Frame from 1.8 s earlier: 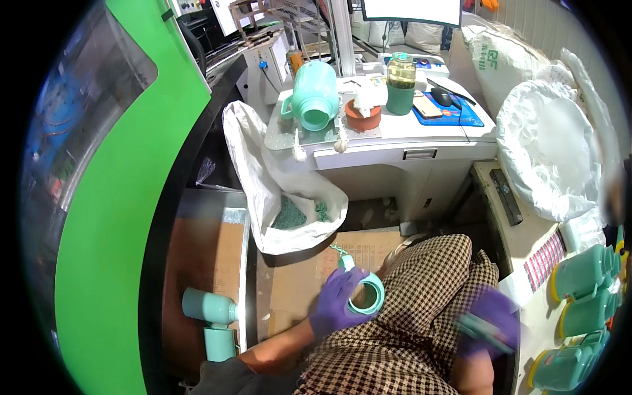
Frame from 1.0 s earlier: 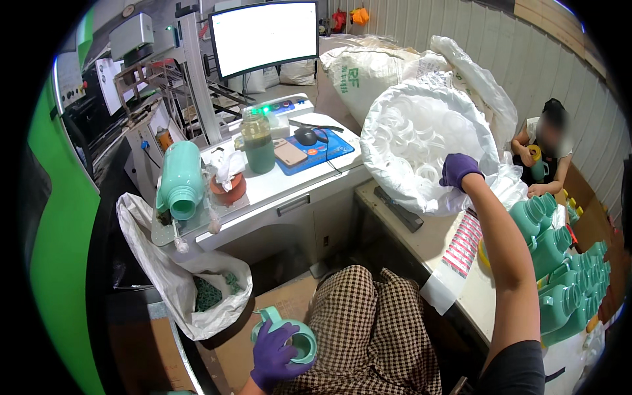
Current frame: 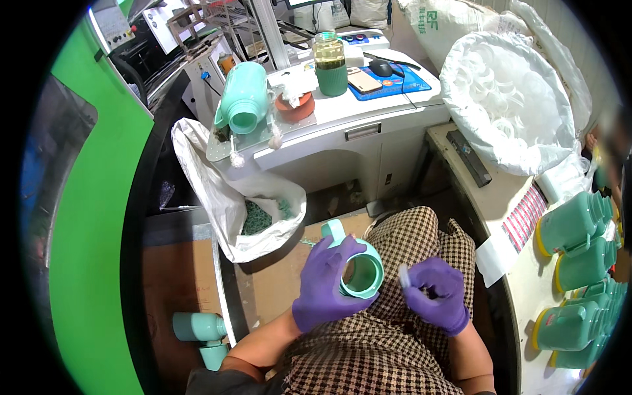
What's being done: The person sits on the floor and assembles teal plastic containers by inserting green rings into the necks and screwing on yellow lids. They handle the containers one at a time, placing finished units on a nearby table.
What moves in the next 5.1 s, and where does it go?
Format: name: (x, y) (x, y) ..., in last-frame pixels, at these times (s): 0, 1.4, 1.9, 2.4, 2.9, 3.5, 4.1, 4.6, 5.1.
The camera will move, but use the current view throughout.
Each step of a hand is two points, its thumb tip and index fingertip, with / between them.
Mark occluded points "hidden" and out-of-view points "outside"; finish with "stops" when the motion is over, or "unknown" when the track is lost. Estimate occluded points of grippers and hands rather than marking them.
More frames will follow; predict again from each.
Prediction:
teal plastic jug with handle: (355, 265) (422, 270) (417, 270) (416, 268) (405, 255) (178, 232) (243, 94) (260, 89) (260, 89)
teal plastic jug with handle: (243, 97) (243, 97) (243, 97) (243, 97) (243, 97) (251, 97) (410, 308) (419, 317) (393, 250)
small red and white sticker: hidden hidden (504, 232) (446, 247) (417, 214) hidden hidden hidden hidden
left hand: (372, 290)/(355, 238) (388, 335)/(407, 351) (387, 327)/(409, 345) (383, 314)/(403, 336) (367, 302)/(392, 317) (178, 294)/(166, 289) (274, 124)/(255, 105) (363, 262)/(370, 157) (338, 193)/(346, 172)
right hand: (400, 295)/(399, 278) (509, 232)/(515, 226) (501, 237)/(502, 236) (459, 242)/(458, 246) (455, 200)/(481, 179) (265, 138)/(259, 132) (470, 333)/(479, 323) (419, 339)/(431, 301) outside

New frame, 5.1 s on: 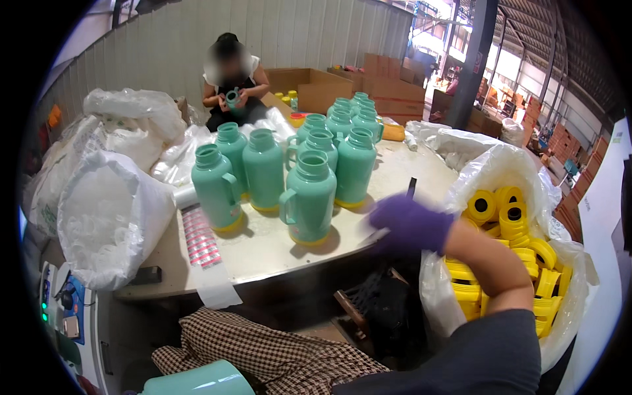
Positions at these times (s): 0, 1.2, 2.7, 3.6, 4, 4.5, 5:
teal plastic jug with handle: (197, 381) (177, 375) (151, 392) (372, 213) (349, 163) (299, 228) (299, 228)
yellow screw-on lid: hidden (241, 237) (210, 321) (347, 248) (340, 208) (334, 214) (325, 221)
yellow screw-on lid: hidden (245, 262) (241, 247) stops
left hand: outside outside outside (322, 335)/(309, 308) (262, 365)/(254, 353) outside unknown
right hand: (380, 250)/(381, 238) (263, 228)/(258, 220) (231, 329)/(213, 309) (362, 236)/(399, 214) (340, 189)/(369, 170) (279, 281)/(276, 267) (247, 326)/(234, 328)

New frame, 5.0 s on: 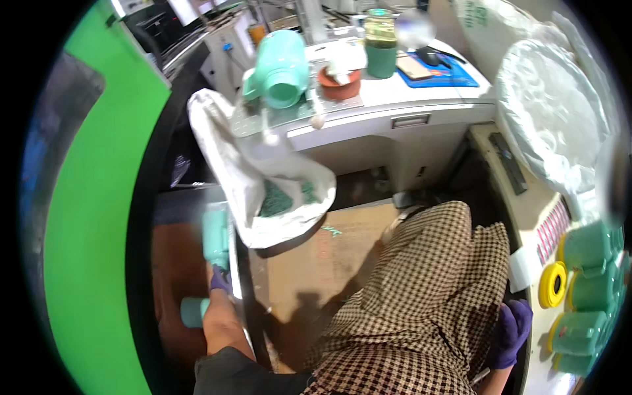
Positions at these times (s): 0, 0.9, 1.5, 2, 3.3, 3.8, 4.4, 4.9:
teal plastic jug with handle: (216, 235) (204, 212) (289, 258) (414, 269) (393, 299) (404, 262) (384, 317) (426, 280)
teal plastic sprue scrap: hidden hidden (284, 268) (402, 309) (444, 302) (377, 379) hidden hidden
left hand: (225, 267)/(223, 267) (200, 211)/(209, 216) (272, 287)/(268, 271) (407, 320)/(439, 291) (420, 319)/(431, 283) (438, 295)/(464, 239) (386, 332)/(388, 304) (404, 305)/(408, 267)
right hand: (502, 316)/(506, 307) (488, 323)/(490, 315) (425, 317)/(415, 309) (402, 312)/(401, 299) (457, 291)/(449, 294) outside/(368, 389) (346, 245)/(342, 197) (548, 149)/(549, 138)

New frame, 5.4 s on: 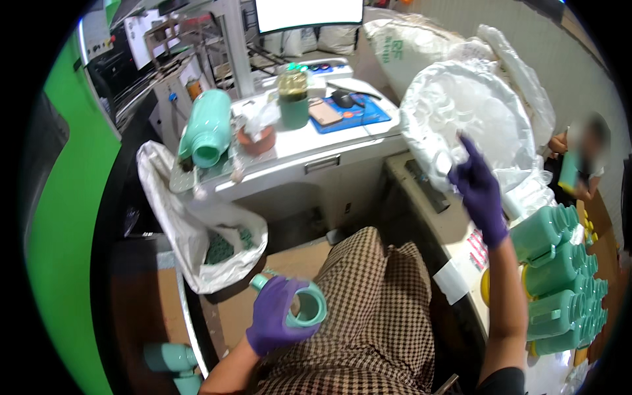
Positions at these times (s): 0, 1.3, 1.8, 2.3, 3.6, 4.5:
teal plastic jug with handle: (294, 301) (295, 300) (394, 310) (396, 304) (382, 304) (395, 302)
translucent white plastic ring: (446, 173) (334, 308) hidden hidden hidden hidden
small red and white sticker: hidden hidden hidden (473, 245) (465, 268) (418, 280)
left hand: (319, 324)/(304, 283) (343, 325)/(336, 280) (367, 370)/(382, 373) (369, 368)/(385, 363) (364, 367)/(376, 362) (370, 360)/(390, 365)
right hand: (453, 174)/(453, 148) (341, 337)/(327, 321) (479, 258)/(483, 252) (471, 257)/(477, 249) (463, 272)/(469, 270) (429, 274)/(429, 283)

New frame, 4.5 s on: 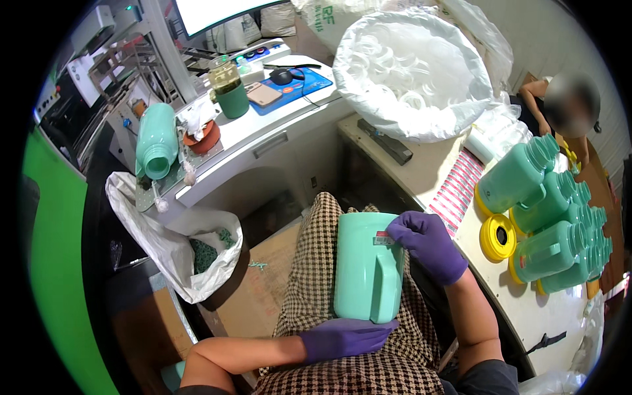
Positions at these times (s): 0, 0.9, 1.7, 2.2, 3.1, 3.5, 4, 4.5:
teal plastic jug with handle: (156, 139) (156, 139) (370, 284) (354, 302) (310, 289) (365, 270) (373, 272) (530, 279)
teal plastic jug with handle: (369, 267) (208, 303) (167, 127) (158, 141) stops
yellow screw-on lid: (498, 237) (498, 237) (498, 237) (498, 237) (500, 234) (444, 252) (442, 254) hidden
left hand: (364, 332)/(385, 333) (200, 354)/(184, 347) (196, 150)/(175, 136) (205, 167)/(173, 150) (237, 277)/(247, 272) (270, 262)/(288, 260) (279, 271)/(282, 249) (486, 355)/(517, 306)
right hand: (392, 228)/(396, 238) (192, 178)/(176, 171) (458, 292)/(454, 278) (415, 320)/(422, 288) (483, 248)/(495, 231) (449, 283)/(452, 236) (439, 277)/(445, 240) (474, 297)/(517, 292)

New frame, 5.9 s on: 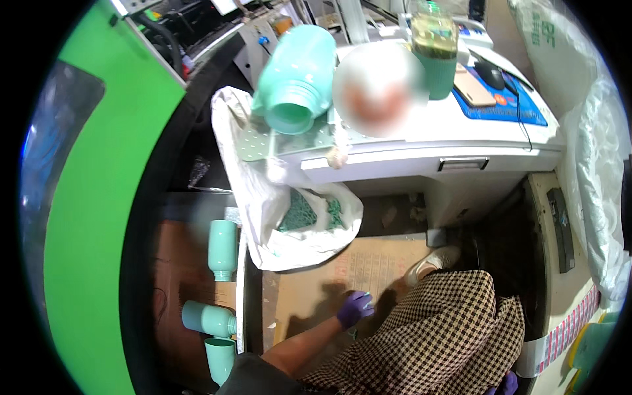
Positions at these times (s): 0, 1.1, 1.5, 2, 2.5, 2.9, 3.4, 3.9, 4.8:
teal plastic jug with handle: (221, 359) (217, 364) (221, 365) (313, 374) (381, 394) (367, 356) (373, 373) (327, 366) (362, 367)
teal plastic sprue scrap: hidden hidden hidden hidden (406, 372) (413, 364) outside hidden hidden
left hand: (374, 308)/(369, 303) (238, 355)/(232, 347) (239, 359)/(233, 350) (289, 350)/(282, 308) (402, 379)/(410, 337) (402, 380)/(420, 362) (399, 383)/(415, 364) (356, 376)/(356, 359) (374, 373)/(358, 369)
right hand: (495, 385)/(507, 369) (506, 366)/(516, 349) (508, 364)/(518, 350) outside/(495, 334) outside/(438, 366) (387, 377)/(398, 363) outside (339, 365)/(340, 328) (613, 185)/(616, 181)

